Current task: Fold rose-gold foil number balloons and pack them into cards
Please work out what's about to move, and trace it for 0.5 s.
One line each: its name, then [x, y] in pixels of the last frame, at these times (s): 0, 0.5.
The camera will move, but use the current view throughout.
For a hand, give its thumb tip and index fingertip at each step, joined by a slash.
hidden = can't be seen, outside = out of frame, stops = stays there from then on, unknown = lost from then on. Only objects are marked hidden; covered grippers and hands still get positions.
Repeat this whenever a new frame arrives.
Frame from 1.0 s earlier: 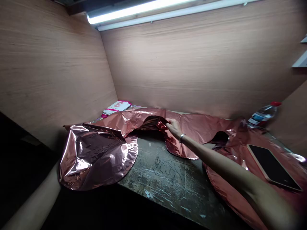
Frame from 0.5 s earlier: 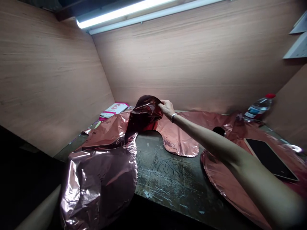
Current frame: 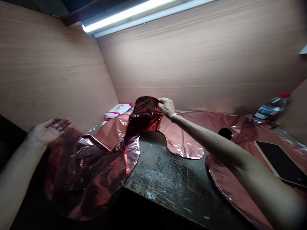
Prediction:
rose-gold foil number balloon: [122, 147] [124, 139]
left hand: [65, 112]/[70, 112] [144, 118]/[141, 103]
right hand: [159, 103]/[156, 103] [140, 111]/[139, 112]

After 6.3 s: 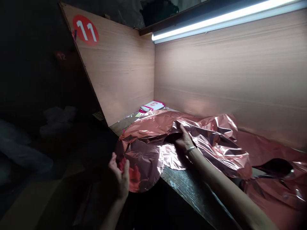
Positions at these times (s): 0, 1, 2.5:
rose-gold foil number balloon: [173, 131] [199, 131] [203, 137]
left hand: [125, 161]/[117, 156] [156, 157]/[153, 153] [162, 175]/[160, 155]

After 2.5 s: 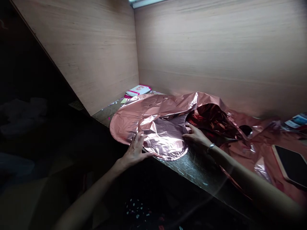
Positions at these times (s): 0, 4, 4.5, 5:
rose-gold foil number balloon: [187, 115] [238, 86] [207, 96] outside
left hand: [151, 153]/[149, 137] [178, 72]/[176, 74] [170, 61]/[167, 59] outside

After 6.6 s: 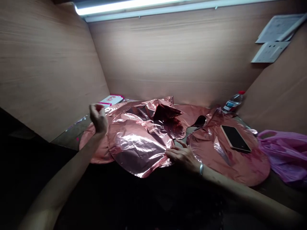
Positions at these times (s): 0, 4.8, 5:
rose-gold foil number balloon: [146, 131] [160, 115] [157, 121]
right hand: [169, 154]/[165, 154] [201, 119]/[203, 120] [202, 119]/[204, 119]

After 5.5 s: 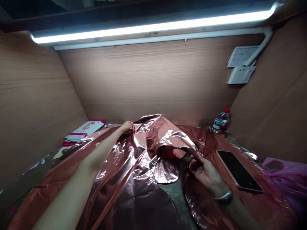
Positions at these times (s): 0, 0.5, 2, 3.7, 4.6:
rose-gold foil number balloon: [141, 147] [141, 153] [157, 141] [136, 167] [126, 184]
left hand: [135, 124]/[133, 124] [145, 137]/[144, 134] [168, 113]/[166, 112] outside/[214, 203] outside
right hand: [193, 152]/[196, 154] [183, 160]/[185, 161] [184, 165]/[184, 171] [292, 214]/[293, 198] outside

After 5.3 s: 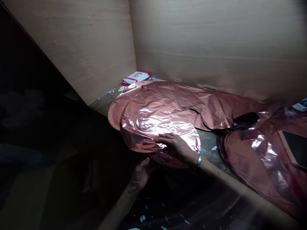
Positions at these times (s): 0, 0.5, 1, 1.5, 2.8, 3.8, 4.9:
rose-gold foil number balloon: [166, 115] [170, 116] [171, 115] [170, 118] [165, 116] [171, 116] [174, 117]
left hand: [149, 156]/[151, 149] [157, 156]/[156, 149] [151, 152]/[149, 150] [148, 153]/[150, 152] [140, 151]/[139, 149] [149, 149]/[149, 147] unknown
right hand: [161, 146]/[154, 140] [188, 148]/[180, 137] [187, 138]/[179, 133] [191, 153]/[181, 144] [201, 123]/[195, 118] [189, 134]/[188, 120] [181, 166]/[169, 158]

